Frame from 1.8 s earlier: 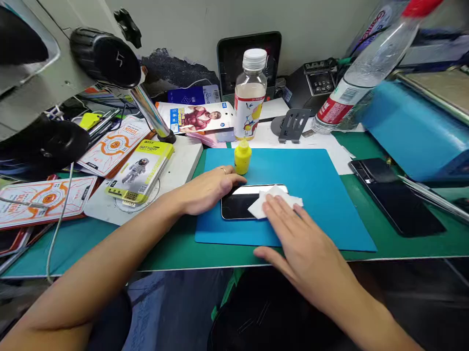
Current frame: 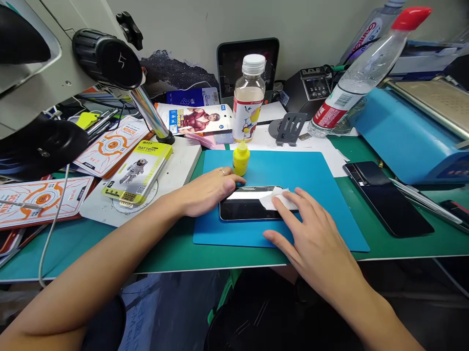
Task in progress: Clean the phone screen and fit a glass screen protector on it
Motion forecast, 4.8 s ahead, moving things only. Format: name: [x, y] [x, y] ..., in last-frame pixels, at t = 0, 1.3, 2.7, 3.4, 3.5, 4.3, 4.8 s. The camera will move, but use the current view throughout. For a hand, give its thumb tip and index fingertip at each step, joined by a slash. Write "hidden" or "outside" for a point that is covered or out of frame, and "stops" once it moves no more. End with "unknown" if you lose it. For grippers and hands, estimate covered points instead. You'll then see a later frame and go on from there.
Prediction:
white cleaning wipe: [277, 200] [276, 197] [277, 197] [270, 189] [274, 194] [233, 186] [249, 208]
left hand: [234, 181]/[246, 185] [242, 224]/[247, 188] [241, 223]/[246, 188] [241, 223]/[246, 188] [242, 223]/[246, 188] [232, 161]/[225, 187] [243, 198]/[241, 192]
right hand: [265, 227]/[272, 197] [266, 222]/[273, 196] [264, 221]/[272, 194] [259, 215]/[266, 189] [262, 219]/[269, 191] [200, 229]/[220, 185] [231, 259]/[243, 209]

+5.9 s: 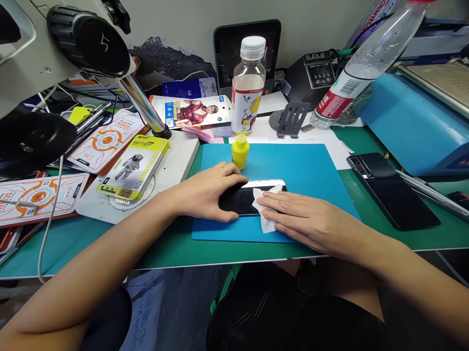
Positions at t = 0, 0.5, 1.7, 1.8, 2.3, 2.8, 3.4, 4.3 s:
white cleaning wipe: [267, 208] [277, 206] [264, 189] [267, 191] [273, 196] [230, 187] [265, 197] [269, 207]
left hand: [237, 216]/[250, 184] [237, 216]/[249, 183] [237, 215]/[250, 183] [238, 215]/[250, 183] [237, 217]/[250, 183] [222, 167]/[220, 177] [222, 168]/[214, 181] [223, 171]/[217, 183]
right hand: [277, 222]/[256, 211] [291, 220]/[270, 208] [269, 201]/[262, 187] [270, 205]/[264, 190] [262, 227]/[268, 193] [198, 237]/[225, 183] [250, 239]/[258, 196] [252, 247]/[261, 204]

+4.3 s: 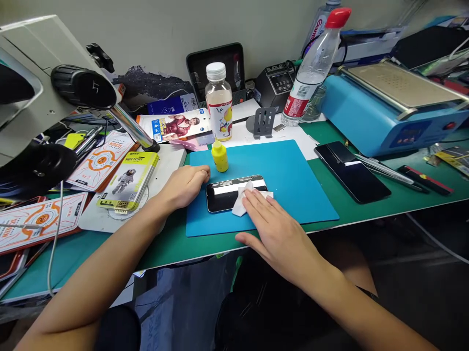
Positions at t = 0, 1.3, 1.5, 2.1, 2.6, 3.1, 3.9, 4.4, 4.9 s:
white cleaning wipe: [247, 198] [240, 177] [212, 182] [229, 198] [217, 195] [210, 198] [246, 184] [216, 183] [235, 202]
right hand: [236, 233]/[241, 196] [219, 208]/[235, 177] [190, 219]/[209, 182] [223, 222]/[223, 200] [214, 216]/[215, 195] [204, 221]/[208, 193] [240, 210]/[242, 182] [192, 223]/[210, 182] [224, 241]/[230, 201]

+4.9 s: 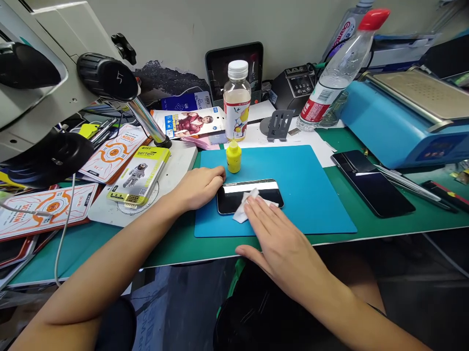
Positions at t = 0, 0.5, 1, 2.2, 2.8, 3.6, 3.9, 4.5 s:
smartphone with silver frame: [249, 197] [246, 195] [253, 195] [247, 196] [244, 193] [242, 192] [241, 190] [217, 164]
white cleaning wipe: [248, 206] [262, 183] [228, 204] [273, 177] [279, 176] [288, 174] stops
small yellow squeeze bottle: [233, 157] [233, 157] [233, 157] [233, 157] [237, 155] [259, 142] stops
left hand: [220, 177]/[220, 184] [219, 173]/[216, 180] [221, 175]/[221, 184] [231, 210]/[234, 187] [229, 206]/[228, 187] [227, 204]/[228, 184] [235, 203]/[231, 176] [228, 192]/[222, 131]
right hand: [235, 245]/[242, 204] [233, 222]/[256, 183] [208, 248]/[224, 201] [268, 192]/[265, 175] [236, 165]/[233, 155] [246, 205]/[242, 179] [246, 206]/[240, 170] [228, 173]/[222, 144]

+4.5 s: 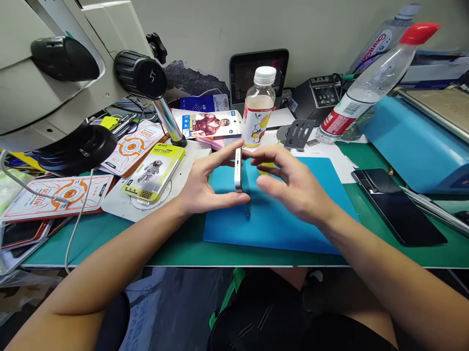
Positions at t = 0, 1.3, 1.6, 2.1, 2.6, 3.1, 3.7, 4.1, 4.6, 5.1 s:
smartphone with silver frame: [239, 173] [267, 181] [268, 186] [271, 188] [265, 192] [266, 189] [273, 188] stops
left hand: [247, 203]/[248, 140] [274, 217]/[276, 150] [274, 225]/[279, 152] [272, 220]/[278, 162] [267, 216]/[268, 162] [267, 211]/[268, 160] [275, 215]/[279, 157] [272, 214]/[280, 159] [276, 216]/[283, 157] [272, 216]/[278, 160]
right hand: [249, 183]/[245, 153] [267, 197]/[249, 151] [268, 204]/[250, 161] [272, 200]/[258, 174] [275, 208]/[263, 185] [275, 204]/[254, 166] [279, 202]/[257, 164] [280, 202]/[255, 165] [282, 206]/[254, 166] [282, 206]/[253, 166]

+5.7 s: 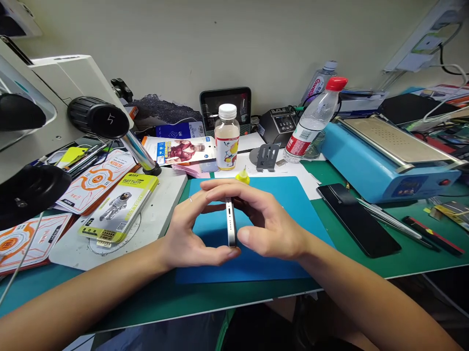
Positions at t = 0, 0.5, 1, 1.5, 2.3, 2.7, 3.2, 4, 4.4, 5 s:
smartphone with silver frame: [231, 222] [230, 224] [230, 224] [227, 224] [223, 220] [220, 217] [217, 214] [216, 211] stops
left hand: [238, 249]/[234, 191] [239, 250]/[234, 190] [237, 251]/[230, 190] [236, 251]/[231, 190] [233, 248]/[227, 188] [230, 248]/[223, 185] [227, 242]/[219, 183] [229, 240]/[218, 182] [228, 239]/[219, 182] [226, 236]/[219, 184]
right hand: [239, 242]/[208, 202] [239, 241]/[209, 201] [238, 241]/[208, 201] [236, 241]/[207, 202] [231, 241]/[205, 195] [221, 257]/[220, 186] [218, 250]/[215, 191] [220, 238]/[216, 186] [222, 237]/[217, 187] [224, 237]/[218, 187]

